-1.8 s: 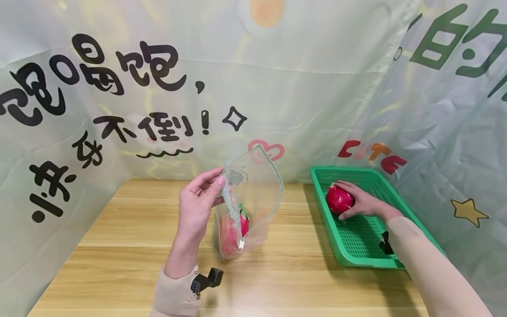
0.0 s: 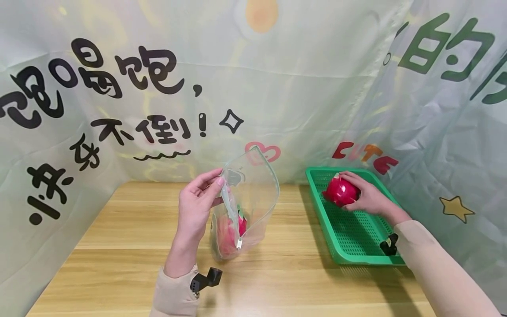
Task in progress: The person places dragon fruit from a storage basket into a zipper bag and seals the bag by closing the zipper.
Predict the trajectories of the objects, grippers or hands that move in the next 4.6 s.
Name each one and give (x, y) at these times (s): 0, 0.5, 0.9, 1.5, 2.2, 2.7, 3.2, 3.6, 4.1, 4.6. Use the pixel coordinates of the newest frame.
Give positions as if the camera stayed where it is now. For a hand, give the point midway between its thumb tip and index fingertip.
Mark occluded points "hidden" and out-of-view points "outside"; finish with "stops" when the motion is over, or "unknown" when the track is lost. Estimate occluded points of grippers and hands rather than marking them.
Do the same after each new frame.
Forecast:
clear plastic zipper bag: (246, 203) (245, 205) (245, 204) (245, 204) (245, 207) (227, 224) (220, 220) (225, 224) (231, 225) (234, 223)
red dragon fruit: (341, 191) (340, 185) (333, 183) (322, 179) (295, 181) (259, 201) (245, 219) (248, 202) (251, 195) (255, 192)
right hand: (346, 192) (344, 186) (339, 184) (322, 185) (296, 189) (262, 213) (249, 232) (252, 210) (253, 202) (256, 197)

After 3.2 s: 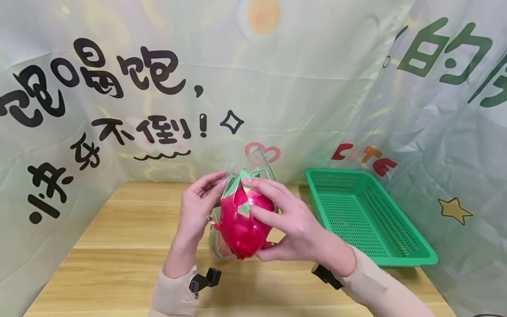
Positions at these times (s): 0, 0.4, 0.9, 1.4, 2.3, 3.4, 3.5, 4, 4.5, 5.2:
clear plastic zipper bag: (220, 220) (225, 224) (231, 225) (235, 222) (231, 224) (235, 218) (234, 218) (235, 218) (235, 220) (242, 218)
red dragon fruit: (246, 218) (248, 202) (252, 195) (254, 193) (245, 207) (244, 225) (244, 226) (241, 216) (235, 215) (244, 221)
left hand: (230, 180) (225, 180) (223, 180) (224, 181) (225, 181) (229, 185) (228, 185) (228, 183) (222, 180) (220, 178)
right hand: (250, 232) (253, 210) (253, 202) (256, 197) (245, 213) (246, 232) (245, 231) (239, 215) (233, 211) (269, 195)

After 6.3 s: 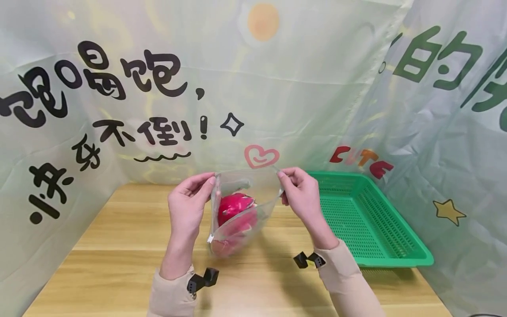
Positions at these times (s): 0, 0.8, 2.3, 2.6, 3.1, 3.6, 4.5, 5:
clear plastic zipper bag: (242, 211) (245, 210) (248, 213) (247, 208) (249, 203) (250, 200) (251, 211) (254, 212)
red dragon fruit: (238, 213) (238, 213) (238, 213) (252, 223) (246, 216) (243, 216) (246, 223) (246, 223)
left hand: (217, 178) (229, 182) (222, 229) (211, 212) (211, 174) (215, 172) (226, 177) (229, 178)
right hand: (281, 175) (288, 172) (295, 178) (298, 182) (308, 186) (306, 176) (230, 173) (229, 175)

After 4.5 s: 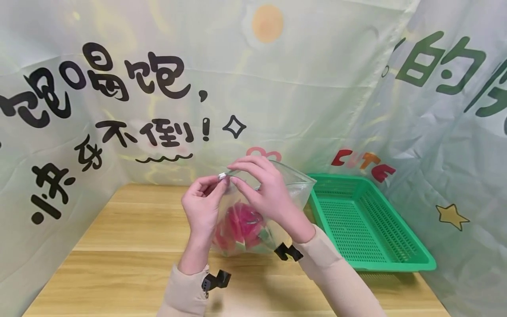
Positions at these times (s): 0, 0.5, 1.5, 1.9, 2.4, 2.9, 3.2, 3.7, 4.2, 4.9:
right hand: (233, 176) (232, 177) (237, 177) (247, 177) (244, 182) (249, 185) (252, 186) (261, 187) (272, 188) (284, 188)

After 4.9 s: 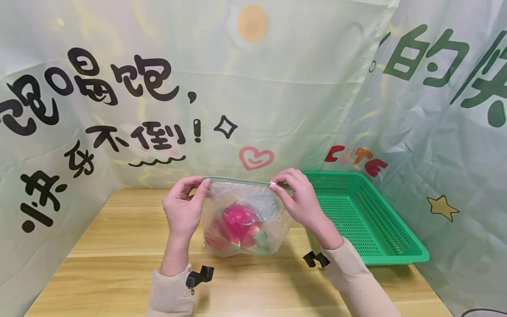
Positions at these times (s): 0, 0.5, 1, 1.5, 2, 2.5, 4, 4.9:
clear plastic zipper bag: (247, 216) (247, 216) (247, 216) (247, 216) (247, 216) (240, 216) (252, 246) (256, 241)
red dragon fruit: (239, 223) (239, 223) (239, 223) (239, 223) (239, 223) (238, 223) (255, 213) (246, 209)
left hand: (210, 182) (208, 182) (207, 182) (207, 181) (205, 181) (207, 185) (253, 181) (237, 207)
right hand: (275, 186) (282, 188) (291, 190) (301, 191) (309, 190) (291, 166) (276, 219) (269, 216)

